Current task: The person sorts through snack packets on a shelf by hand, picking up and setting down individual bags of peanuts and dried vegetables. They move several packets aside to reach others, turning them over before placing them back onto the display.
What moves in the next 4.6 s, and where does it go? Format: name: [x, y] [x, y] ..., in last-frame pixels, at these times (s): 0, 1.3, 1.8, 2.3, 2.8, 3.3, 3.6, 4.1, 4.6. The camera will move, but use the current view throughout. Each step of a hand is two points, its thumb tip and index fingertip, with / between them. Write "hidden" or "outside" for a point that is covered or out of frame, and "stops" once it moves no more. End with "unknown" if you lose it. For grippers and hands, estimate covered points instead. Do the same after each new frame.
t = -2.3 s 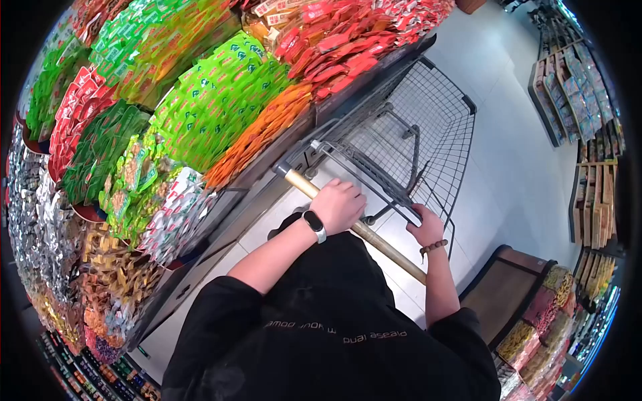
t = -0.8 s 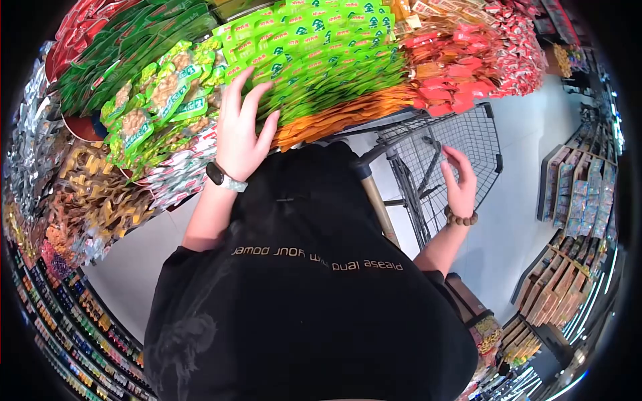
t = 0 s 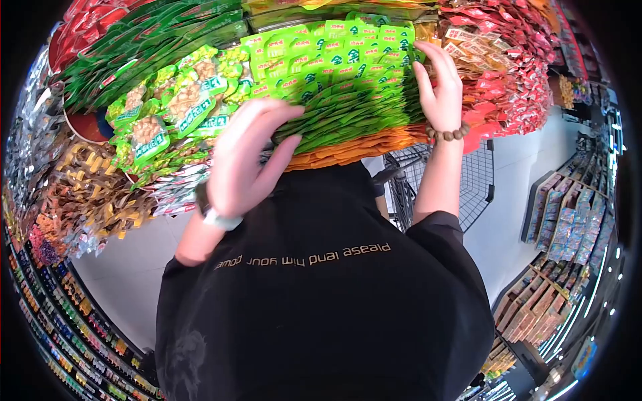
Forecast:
left hand: [291, 138]/[296, 112] outside outside outside [219, 130]/[218, 113] [269, 164]/[262, 126] [265, 162]/[240, 115] [271, 149]/[245, 109] [282, 148]/[259, 108]
right hand: [417, 63]/[416, 45] [335, 77]/[323, 56] [306, 68]/[291, 48] [262, 100]/[255, 86] [261, 106]/[262, 98] [271, 102]/[275, 92] [263, 111]/[258, 101] [270, 108]/[265, 103] [277, 106]/[273, 102]

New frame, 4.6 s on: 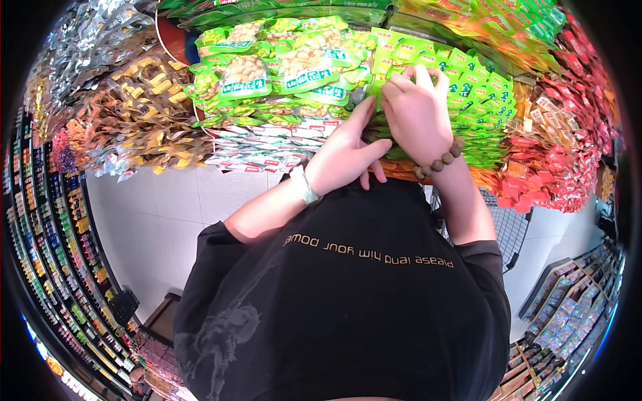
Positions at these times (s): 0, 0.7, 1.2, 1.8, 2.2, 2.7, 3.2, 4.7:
green peanut bag: [303, 66] hidden hidden hidden [350, 56] [340, 42] [330, 20] [323, 76]
left hand: [386, 146]/[368, 99] [337, 117]/[345, 76] [301, 84]/[319, 57] [361, 77]/[370, 42] [354, 75]/[359, 43] [337, 60]/[346, 38] [316, 38]/[329, 11] [314, 98]/[322, 72]
right hand: [390, 105]/[388, 100] [382, 118]/[383, 100] [359, 156]/[355, 138] [362, 154]/[352, 146] [366, 153]/[358, 148] [366, 152]/[357, 147] [392, 120]/[384, 101] [338, 30]/[331, 34]

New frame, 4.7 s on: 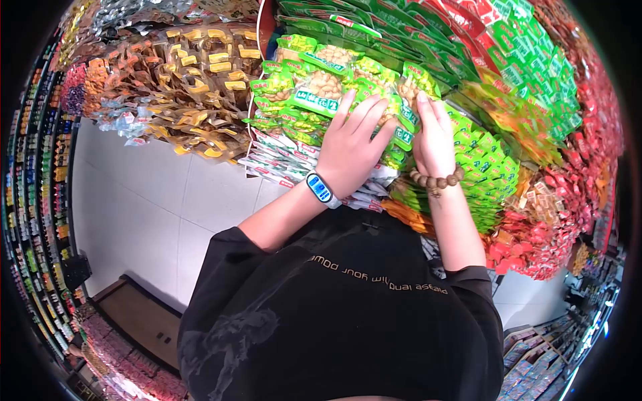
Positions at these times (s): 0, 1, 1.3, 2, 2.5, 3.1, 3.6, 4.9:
green peanut bag: hidden hidden hidden [328, 190] [367, 185] [365, 188] [362, 195] [334, 189]
left hand: [377, 141]/[393, 123] [286, 48]/[314, 33] [277, 42]/[279, 34] [305, 176]/[308, 158] [348, 175]/[354, 165] [350, 179]/[339, 178] [358, 186]/[351, 181] [325, 181]/[314, 178]
right hand: [416, 91]/[405, 90] [393, 145]/[427, 108] [393, 143]/[423, 108] [382, 167]/[399, 130] [372, 196]/[374, 170] [373, 192]/[374, 181] [369, 197]/[373, 189] [373, 192]/[375, 172]

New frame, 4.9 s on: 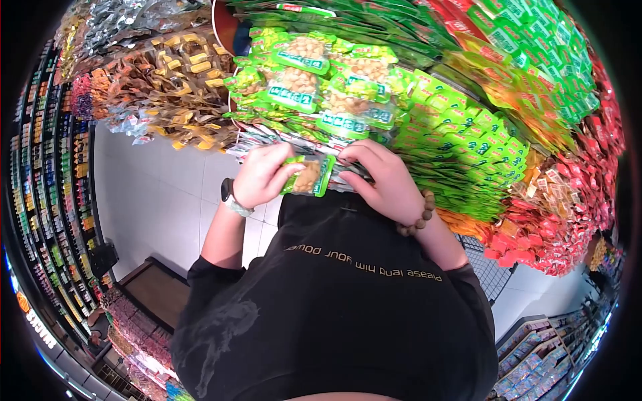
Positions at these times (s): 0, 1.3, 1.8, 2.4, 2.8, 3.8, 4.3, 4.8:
green peanut bag: [308, 175] [240, 114] [216, 49] [237, 92] [256, 127] [413, 150] [446, 116] [422, 89]
left hand: [298, 168]/[287, 166] [223, 119]/[224, 112] [202, 52]/[203, 45] [237, 39]/[251, 29] [231, 121]/[246, 106] [326, 140]/[340, 131] [399, 128]/[404, 109] [393, 125]/[399, 98]
right hand: [343, 178]/[343, 158] [249, 132]/[251, 116] [318, 120]/[318, 114] [331, 146]/[332, 141] [305, 177]/[317, 130] [423, 162]/[429, 154] [444, 135]/[453, 126] [430, 115]/[426, 100]

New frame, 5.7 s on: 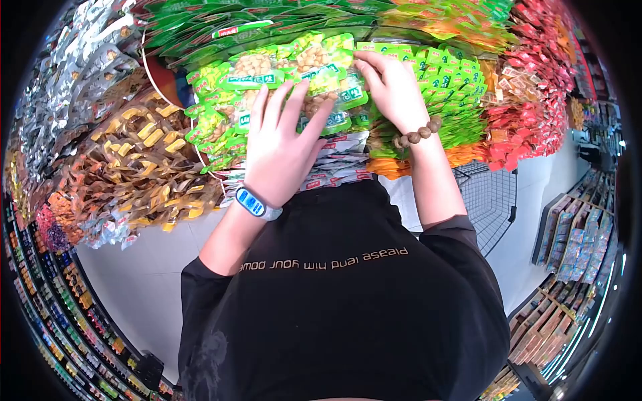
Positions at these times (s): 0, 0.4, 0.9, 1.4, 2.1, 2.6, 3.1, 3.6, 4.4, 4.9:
green peanut bag: [346, 85] [346, 85] [350, 84] [412, 67] [388, 90] [345, 104] [328, 99] [309, 87] stops
green peanut bag: [323, 110] [323, 110] [323, 110] [318, 101] [191, 113] [199, 91] stops
left hand: [320, 141]/[329, 104] [315, 130]/[326, 104] [313, 133]/[323, 102] [318, 128]/[324, 98] [182, 140]/[181, 118] [207, 127]/[196, 100] [243, 155]/[221, 126] [261, 152]/[251, 121] [266, 156]/[261, 145] [230, 155]/[222, 141]
right hand: [358, 62]/[353, 56] [359, 63]/[359, 57] [358, 58]/[360, 62] [430, 51]/[426, 46] [399, 75]/[394, 64] [353, 110]/[363, 76] [343, 108]/[347, 78] [325, 79]/[330, 62] [329, 136]/[327, 126] [310, 128]/[310, 123]

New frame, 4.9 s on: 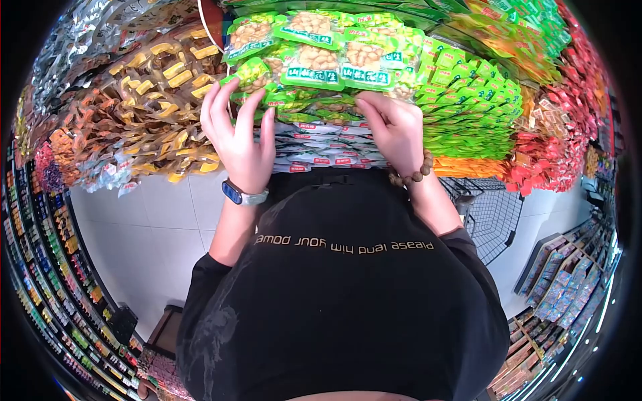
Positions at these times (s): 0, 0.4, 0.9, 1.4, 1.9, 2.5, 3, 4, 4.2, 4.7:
left hand: [267, 111]/[263, 93] [244, 101]/[241, 79] [261, 99]/[265, 84] [188, 137]/[192, 126] [235, 324]/[256, 308] [236, 356]/[257, 348] [260, 388]/[296, 370] [220, 372]/[233, 354] outside [213, 105]/[215, 92]
right hand: [360, 102]/[360, 97] [365, 113]/[365, 105] [512, 326]/[582, 127] unknown

